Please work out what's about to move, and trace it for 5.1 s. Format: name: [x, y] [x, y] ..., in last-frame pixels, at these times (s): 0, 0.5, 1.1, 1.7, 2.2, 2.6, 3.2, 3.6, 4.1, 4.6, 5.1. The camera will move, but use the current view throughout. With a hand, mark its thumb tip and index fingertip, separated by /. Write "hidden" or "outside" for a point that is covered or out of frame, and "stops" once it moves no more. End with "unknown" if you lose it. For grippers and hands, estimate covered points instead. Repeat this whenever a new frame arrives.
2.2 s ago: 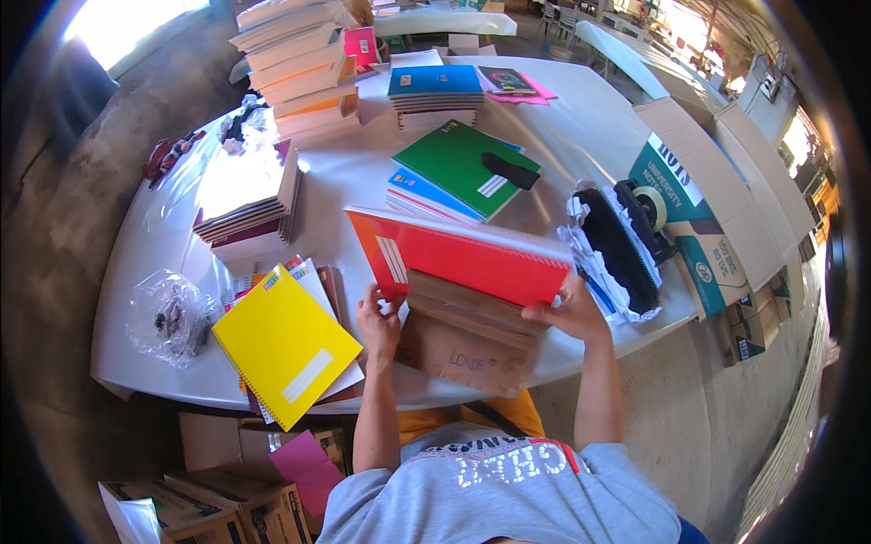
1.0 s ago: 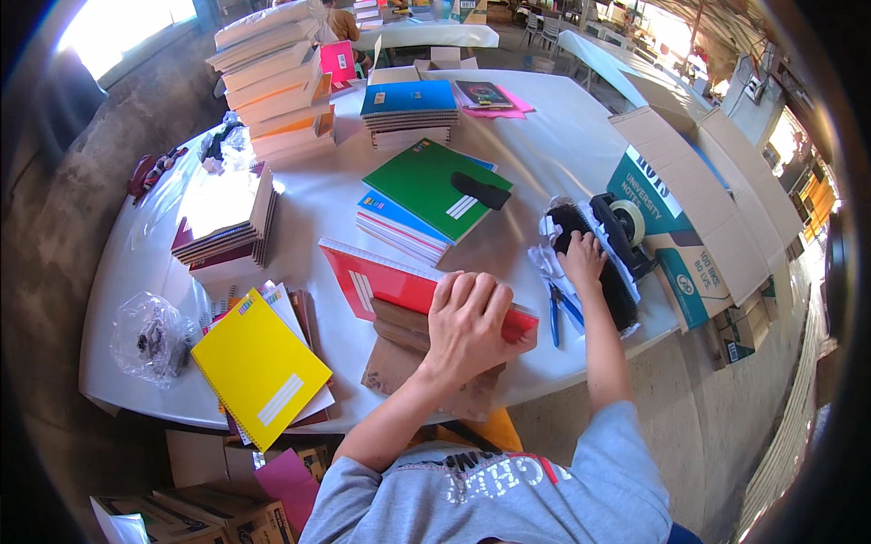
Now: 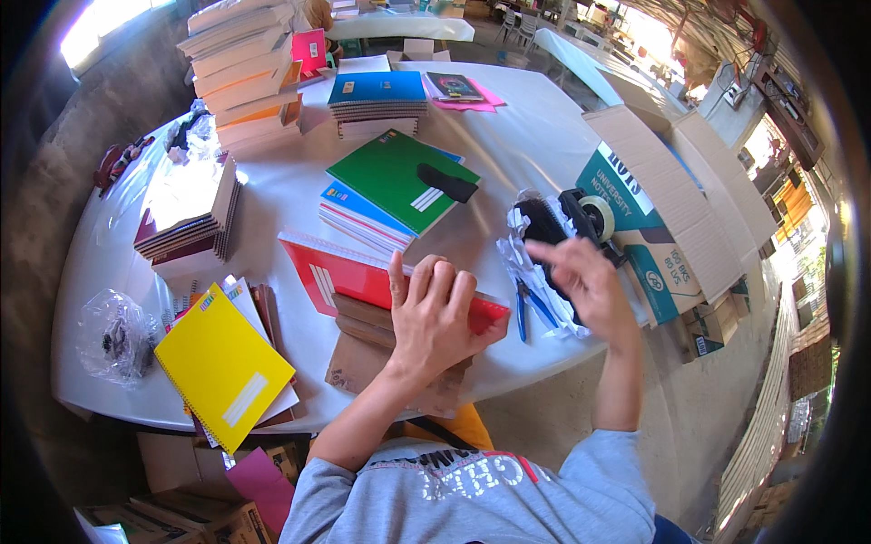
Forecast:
red notebook: [378, 283] [388, 284] [385, 285] [366, 280] [366, 283] [353, 287] [358, 281] [357, 284] [354, 278] [421, 299] [429, 298]
black rubber pad: [446, 182] [446, 182] [446, 182] [446, 182] [452, 176] [511, 236] [522, 303] [560, 307] [490, 323] [466, 266] [426, 233]
black spiral coil: hidden [535, 301] [528, 302] [534, 309] [542, 338] [542, 349] [561, 344] [553, 346] [552, 346] [522, 301] [485, 276]
brown cardboard stand: [381, 347] [381, 347] [381, 347] [381, 347] [381, 347] [381, 347] [381, 347] [381, 347] [381, 347] [391, 370] [385, 369]
left hand: [499, 309]/[467, 289] [502, 313]/[486, 296] [500, 315]/[484, 301] [492, 314]/[455, 286] [490, 333]/[457, 304] [491, 334]/[448, 308] [480, 322]/[448, 298] [480, 325]/[444, 298] [477, 318]/[439, 256] [431, 292]/[375, 241] [420, 287]/[360, 237]
right hand: [549, 280]/[534, 253] [520, 314]/[517, 293] [517, 316]/[520, 296] [532, 311]/[510, 290] [457, 194]/[458, 154] [499, 245]/[498, 232] [512, 306]/[506, 298] [522, 309]/[529, 297] [494, 304]/[478, 299] [465, 255]/[457, 257] [437, 243]/[427, 231]

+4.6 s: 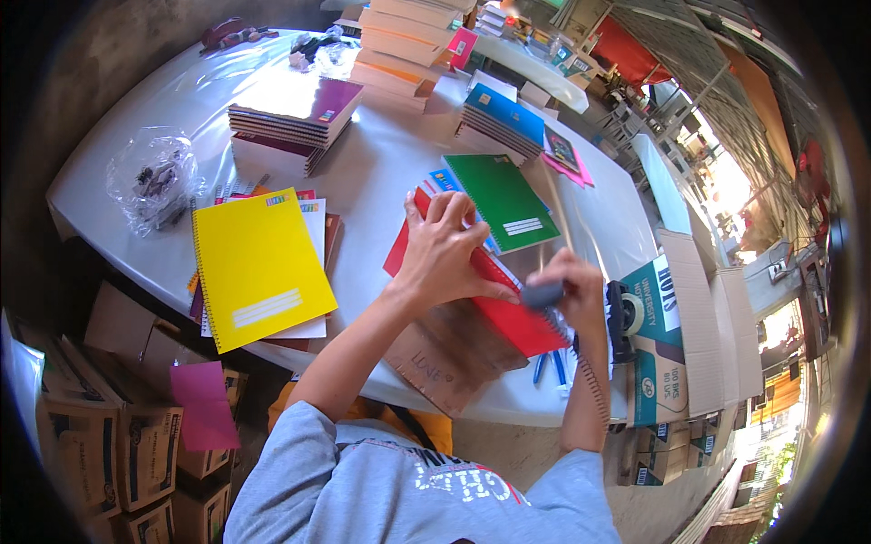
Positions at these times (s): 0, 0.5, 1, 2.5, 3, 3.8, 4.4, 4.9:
red notebook: [493, 302] [498, 306] [491, 304] [482, 294] [451, 276] [497, 297] [467, 312] [385, 271]
black rubber pad: [543, 292] [518, 251] [496, 236] [515, 206] [520, 207] [529, 208] stops
black spiral coil: [569, 340] [544, 310] [519, 308] [495, 275] [388, 283] [430, 263] hidden hidden
left hand: [504, 300]/[479, 236] [497, 291]/[467, 225] [482, 277]/[446, 229] [472, 249]/[418, 197] [409, 100]/[458, 98] [413, 182]/[428, 191] [423, 186]/[431, 183] [250, 199]/[258, 192]
right hand: [541, 285]/[537, 282] [519, 265]/[517, 251] [489, 250]/[486, 230] [511, 233]/[531, 198] [522, 249]/[526, 223] [572, 312]/[599, 280] [558, 340]/[566, 312] [491, 289]/[507, 243]

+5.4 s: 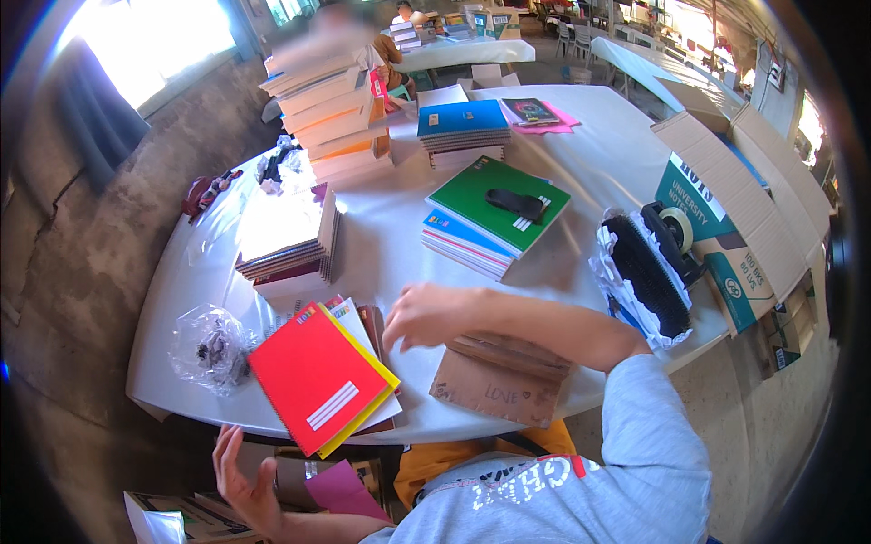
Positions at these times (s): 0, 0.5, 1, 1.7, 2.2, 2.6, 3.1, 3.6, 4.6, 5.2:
green notebook: [494, 203] [494, 203] [502, 197] [492, 186] [516, 198] [518, 203] [521, 215] [528, 169] [547, 119] [494, 329]
black rubber pad: [516, 204] [516, 204] [519, 202] [516, 200] [539, 211] [537, 214] [530, 231] [528, 195] hidden [514, 187]
dark blue notebook: hidden hidden hidden hidden hidden hidden hidden [481, 226] hidden [512, 205]
left hand: [271, 455]/[236, 432] [467, 275]/[463, 248] [516, 289]/[495, 239] [518, 302]/[503, 240] [517, 300]/[501, 238] [496, 246]/[471, 227] [485, 254]/[481, 258] [460, 225]/[453, 240] [469, 246]/[466, 228] [401, 342]/[379, 322]
right hand: [405, 350]/[387, 350] [554, 179]/[563, 171] [548, 199]/[558, 194] [554, 187]/[561, 175] [578, 201]/[577, 199] [577, 208]/[574, 207] [571, 241]/[573, 233] [563, 202]/[565, 182] [587, 230]/[615, 205] [577, 363]/[592, 320]

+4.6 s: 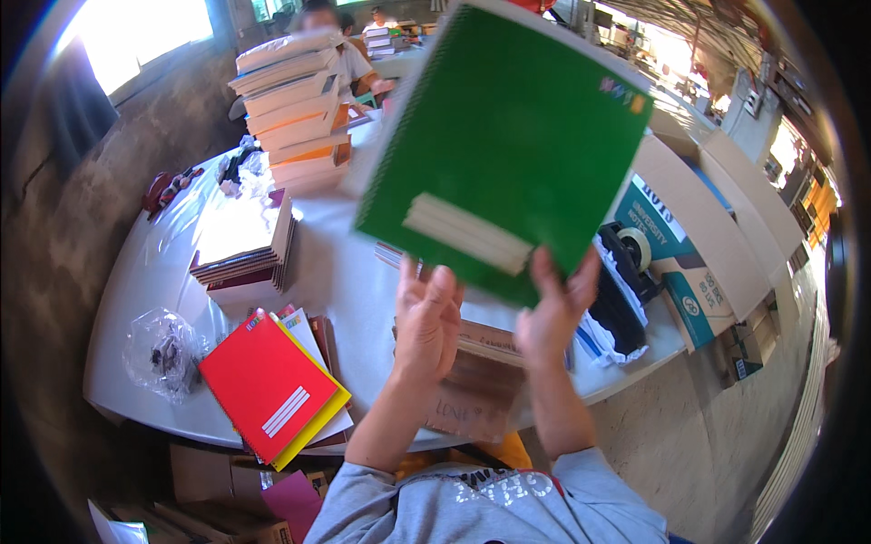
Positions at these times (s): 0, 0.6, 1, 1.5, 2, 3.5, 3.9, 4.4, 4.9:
green notebook: [506, 150] [442, 344] [459, 362] [469, 378] [467, 240] [465, 335] [461, 329] [447, 321] [445, 320]
left hand: [419, 265]/[417, 245] [350, 358]/[328, 338] [411, 360]/[387, 330] [413, 381]/[385, 355] [388, 311]/[375, 287] [373, 271]/[365, 266] [384, 274]/[384, 277] [563, 355]/[534, 324] [554, 345]/[527, 327]
right hand: [541, 251]/[571, 226] [528, 381]/[543, 339] [512, 397]/[526, 375] [511, 416]/[517, 401] [544, 311]/[551, 286] [507, 355]/[560, 296] [497, 373]/[507, 343] [576, 276]/[586, 258] [600, 257]/[593, 243]

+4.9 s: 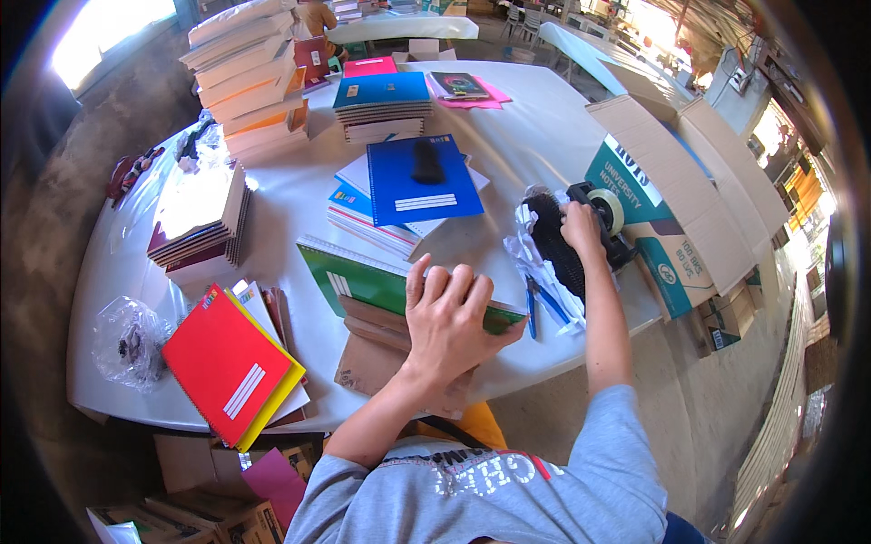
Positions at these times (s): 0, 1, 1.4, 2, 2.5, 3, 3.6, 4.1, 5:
green notebook: [392, 288] [395, 291] [368, 286] [360, 289] [365, 289] [357, 293] [355, 296] [356, 295] [431, 304]
black rubber pad: [426, 162] [426, 162] [426, 162] [427, 161] [430, 138] [533, 335] [565, 337] [532, 340] [486, 245]
black spiral coil: hidden [546, 313] [577, 370] [548, 338] [540, 347] [562, 366] [558, 379] [569, 373] [495, 290]
brown cardboard stand: [386, 351] [386, 351] [386, 351] [386, 351] [386, 351] [386, 351] [386, 351] [386, 351] [410, 366]
left hand: [515, 315]/[482, 294] [525, 323]/[477, 295] [501, 320]/[448, 289] [494, 338]/[447, 305] [495, 340]/[451, 308] [491, 342]/[442, 307] [478, 347]/[435, 313] [484, 332]/[441, 269] [440, 295]/[384, 250]
right hand: [570, 219]/[563, 204] [535, 313]/[525, 299] [538, 318]/[534, 285] [435, 173]/[448, 152] [424, 165]/[428, 144] [526, 337]/[522, 318] [521, 330]/[518, 315] [514, 309]/[507, 297] [483, 259]/[468, 245]

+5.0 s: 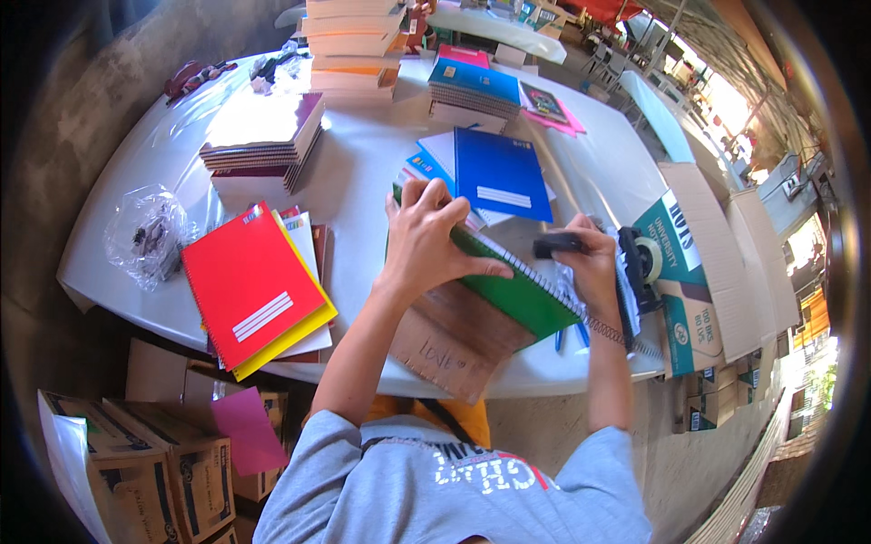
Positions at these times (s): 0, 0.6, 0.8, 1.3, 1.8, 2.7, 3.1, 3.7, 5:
green notebook: [493, 283] [497, 284] [489, 285] [478, 272] [477, 273] [509, 257] [494, 248] [511, 246] [254, 290]
black rubber pad: [559, 245] [502, 233] [495, 248] [459, 203] [435, 181] [499, 179] stops
black spiral coil: [551, 288] [553, 289] [531, 293] [496, 262] [489, 258] [523, 216] [421, 257] [415, 244] [201, 320]
left hand: [503, 277]/[464, 220] [483, 255]/[437, 204] [470, 250]/[422, 189] [454, 247]/[395, 186] [449, 253]/[392, 188] [454, 174]/[380, 130] [403, 83]/[412, 90] [385, 155]/[399, 159] [190, 363]/[167, 324]
right hand: [547, 258]/[542, 241] [513, 240]/[500, 222] [504, 237]/[494, 220] [469, 216]/[453, 198] [441, 200]/[429, 179] [484, 257]/[463, 214] [545, 200]/[567, 159] [572, 234]/[625, 177] [398, 281]/[370, 245]

